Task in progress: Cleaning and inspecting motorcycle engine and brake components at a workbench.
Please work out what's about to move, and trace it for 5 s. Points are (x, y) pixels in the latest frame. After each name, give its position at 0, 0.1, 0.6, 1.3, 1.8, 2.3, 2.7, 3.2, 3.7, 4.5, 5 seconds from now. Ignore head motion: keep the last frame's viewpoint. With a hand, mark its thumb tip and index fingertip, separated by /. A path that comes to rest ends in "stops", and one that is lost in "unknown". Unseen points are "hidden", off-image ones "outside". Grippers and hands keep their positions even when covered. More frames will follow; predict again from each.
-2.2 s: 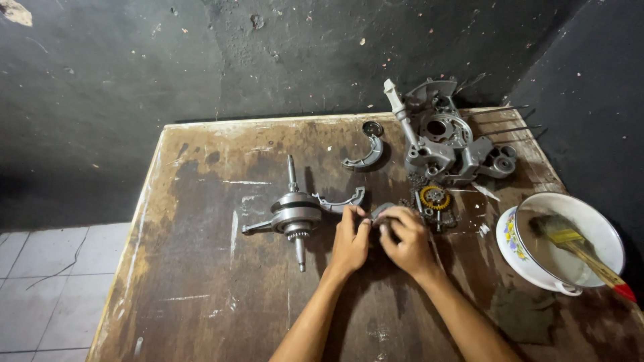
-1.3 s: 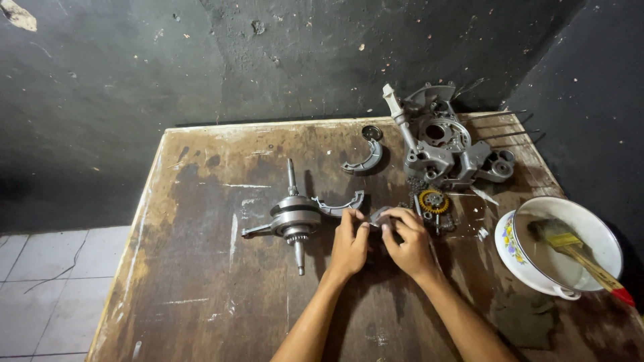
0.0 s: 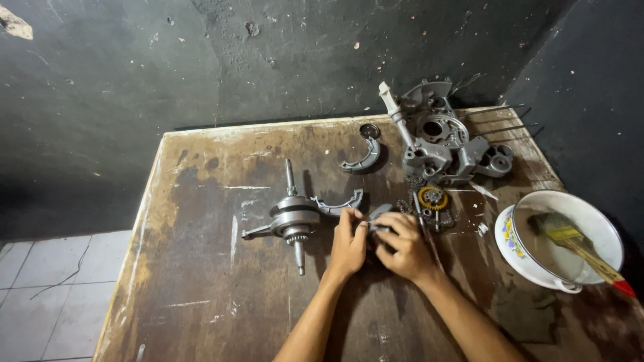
right hand: (380, 241)/(377, 232) (381, 235)/(379, 226) (379, 243)/(376, 234) (382, 225)/(381, 220) (376, 248)/(377, 240) (385, 224)/(384, 220) (384, 229)/(382, 220) (376, 243)/(375, 231) (385, 235)/(378, 220) (385, 231)/(382, 217) (381, 232)/(377, 222)

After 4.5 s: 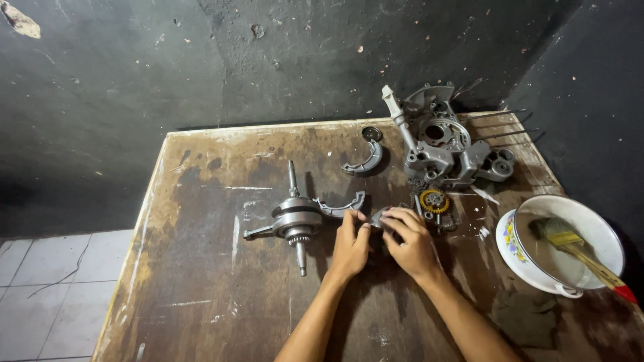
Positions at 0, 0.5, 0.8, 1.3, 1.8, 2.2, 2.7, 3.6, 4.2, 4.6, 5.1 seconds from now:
right hand: (387, 232)/(384, 218) (383, 233)/(379, 223) (385, 226)/(385, 221) (379, 243)/(376, 234) (384, 235)/(381, 223) (383, 239)/(378, 229) (379, 243)/(378, 233) (380, 247)/(377, 234) (379, 245)/(378, 238) (387, 228)/(384, 223) (385, 231)/(383, 225)

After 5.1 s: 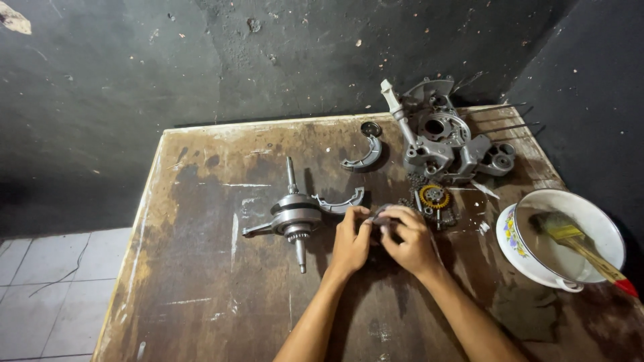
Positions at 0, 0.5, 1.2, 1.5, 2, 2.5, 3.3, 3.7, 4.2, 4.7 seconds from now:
grey metal bracket-like part: (376, 216) (376, 215) (375, 216) (376, 215) (379, 215) (343, 204) (293, 206) (304, 210) (347, 207) (373, 222)
folded reddish-brown sandpaper: (383, 219) (380, 223) (382, 222) (386, 221) (392, 219) (503, 152) (411, 169) (435, 163) (509, 175) (378, 225)
left hand: (368, 220)/(367, 212) (366, 219)/(366, 212) (367, 219)/(365, 212) (366, 219)/(365, 212) (366, 221)/(366, 213) (329, 208)/(332, 203) (277, 215)/(283, 210) (302, 231)/(289, 210) (343, 221)/(338, 206) (353, 223)/(360, 213)
right hand: (385, 227)/(383, 222) (383, 237)/(379, 223) (384, 234)/(381, 226) (382, 238)/(381, 230) (393, 225)/(392, 219) (491, 152)/(498, 158) (421, 176)/(414, 172) (432, 160)/(432, 159) (509, 164)/(519, 158) (379, 224)/(398, 208)

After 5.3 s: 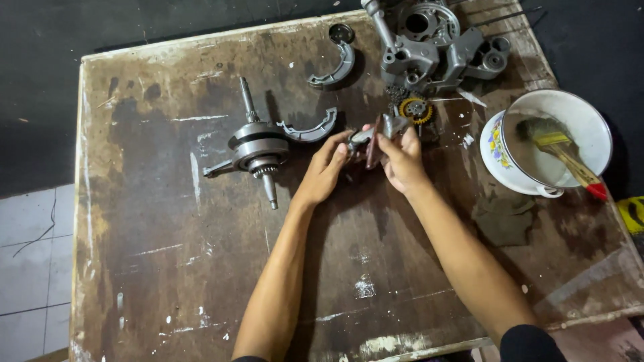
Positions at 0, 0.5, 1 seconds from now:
left hand: (345, 147)/(352, 134) (349, 148)/(352, 137) (357, 152)/(357, 138)

